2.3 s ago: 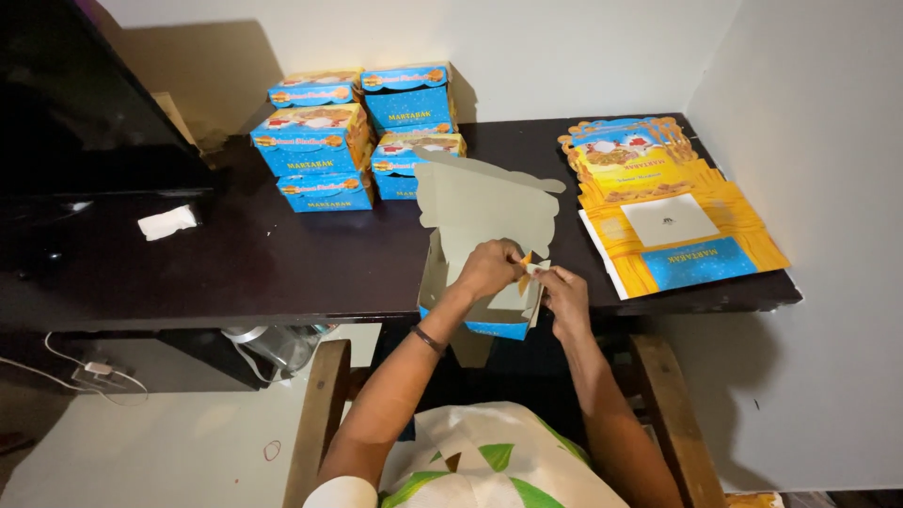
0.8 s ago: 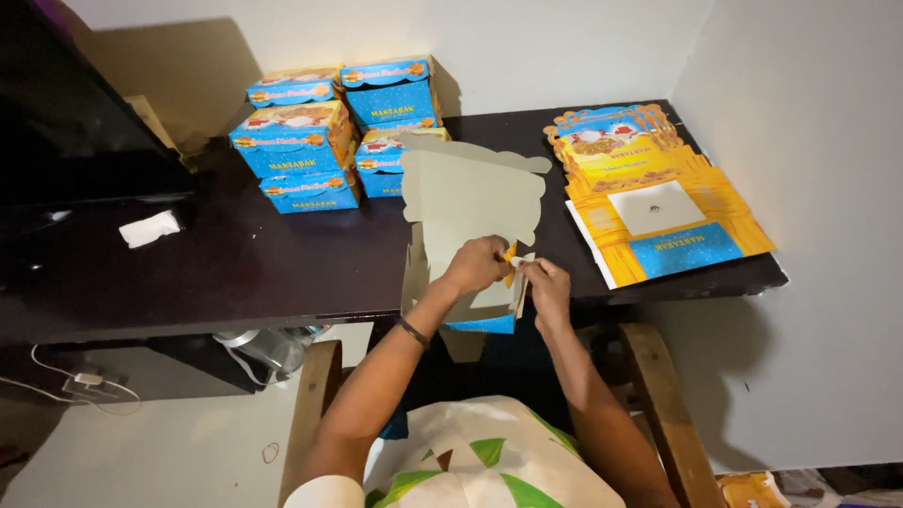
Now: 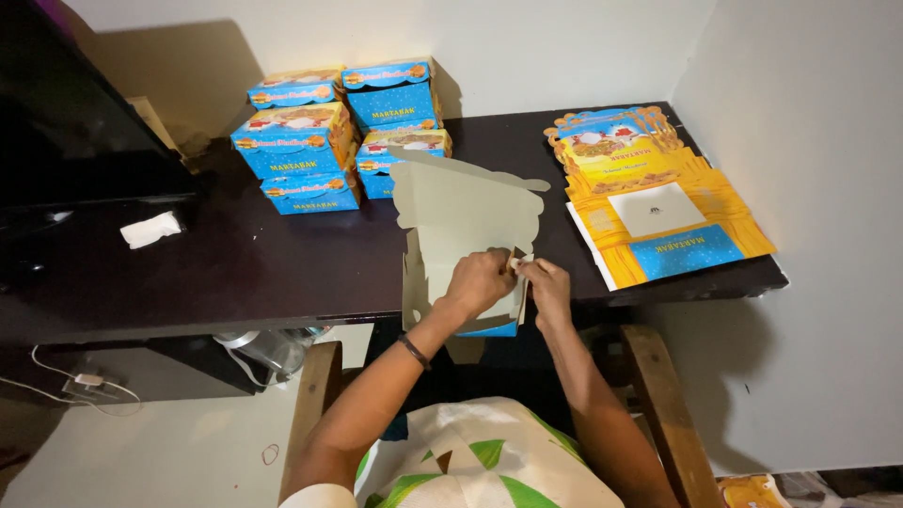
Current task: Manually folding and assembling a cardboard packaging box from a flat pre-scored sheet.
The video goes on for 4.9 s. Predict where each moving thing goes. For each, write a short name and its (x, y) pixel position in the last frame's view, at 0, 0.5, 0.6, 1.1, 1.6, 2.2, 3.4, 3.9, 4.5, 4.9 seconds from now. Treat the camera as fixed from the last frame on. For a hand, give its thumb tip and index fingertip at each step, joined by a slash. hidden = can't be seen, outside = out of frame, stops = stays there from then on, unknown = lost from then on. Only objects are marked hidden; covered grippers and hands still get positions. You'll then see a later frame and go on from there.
left hand: (511, 274)/(503, 275) (513, 273)/(504, 276) (514, 276)/(506, 279) (515, 277)/(508, 275) (515, 277)/(514, 261) (514, 280)/(520, 259) (513, 278)/(522, 260) (514, 280)/(521, 261) (517, 281)/(531, 269) (524, 278)/(533, 271)
right hand: (516, 265)/(521, 272) (517, 266)/(524, 266) (515, 267)/(524, 266) (515, 267)/(524, 268) (517, 267)/(534, 261) (517, 264)/(526, 262) (522, 271)/(526, 273) (524, 273)/(526, 273) (523, 268)/(527, 270) (539, 269)/(529, 264)

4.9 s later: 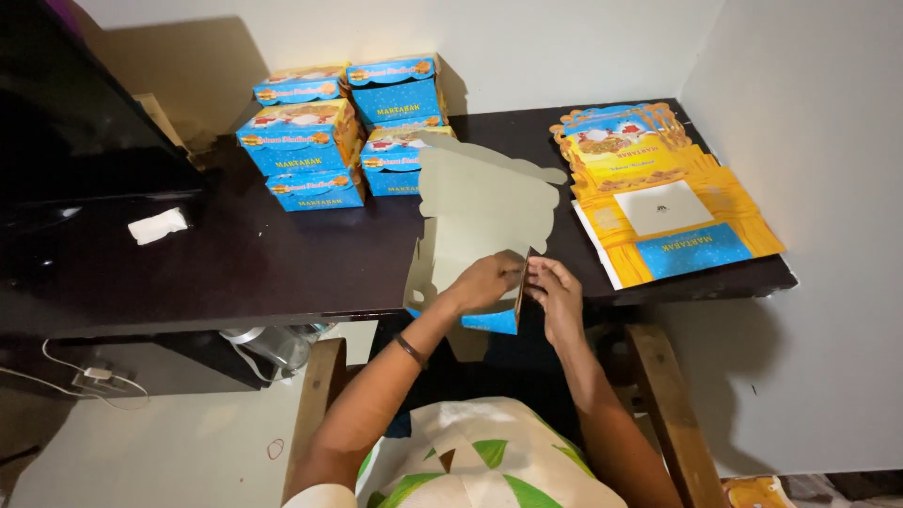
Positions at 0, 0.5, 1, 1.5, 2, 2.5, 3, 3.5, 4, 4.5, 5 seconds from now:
blue and yellow cardboard box with open lid: (481, 236) (477, 232) (488, 233) (509, 244) (490, 240) (487, 239) (486, 240) (485, 240) (491, 239) (491, 241) (477, 237)
left hand: (524, 275)/(534, 269) (405, 254)/(405, 232) (436, 288)/(433, 266) (439, 270)/(449, 238) (439, 278)/(449, 271) (438, 284)/(439, 288) (443, 287)/(441, 285) (444, 288)/(447, 276) (457, 299)/(463, 285) (466, 310)/(467, 297) (445, 316)/(460, 306)
right hand: (540, 267)/(530, 262) (547, 277)/(541, 268) (509, 302)/(500, 285) (571, 288)/(558, 271) (553, 274)/(551, 250) (476, 318)/(484, 309) (487, 309)/(492, 300) (487, 305)/(484, 284) (487, 309)/(485, 286) (486, 308)/(487, 317) (486, 302)/(496, 301)

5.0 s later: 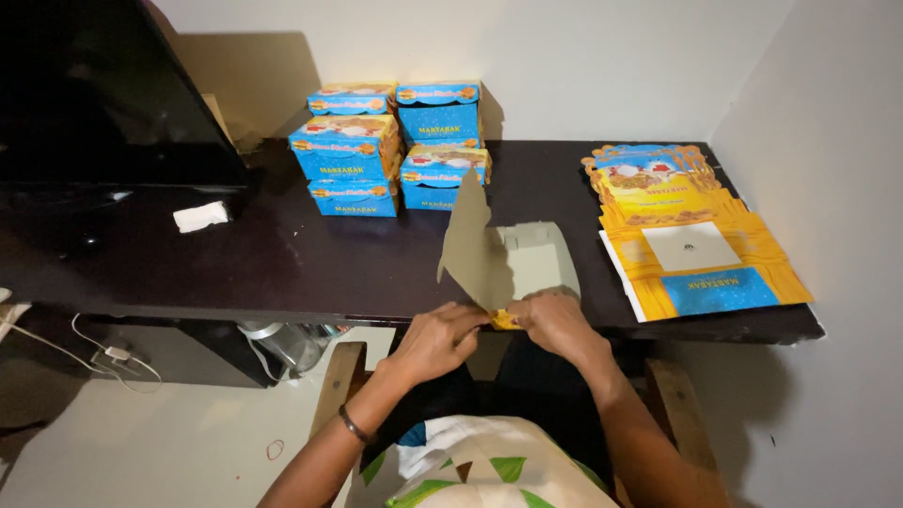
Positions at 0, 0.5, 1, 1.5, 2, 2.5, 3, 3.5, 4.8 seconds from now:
left hand: (474, 330)/(489, 322) (499, 325)/(505, 315) (495, 316)/(502, 311) (522, 300)/(514, 299) (525, 301)/(515, 297) (525, 299)/(516, 296) (522, 297)/(511, 296) (519, 299)/(509, 298) (513, 306)/(514, 312)
right hand: (511, 322)/(521, 321) (524, 314)/(533, 318) (529, 315)/(533, 300) (532, 311)/(546, 319) (526, 307)/(536, 320) (528, 312)/(528, 316) (522, 310)/(528, 314) (523, 310)/(528, 314) (531, 308)/(535, 323)

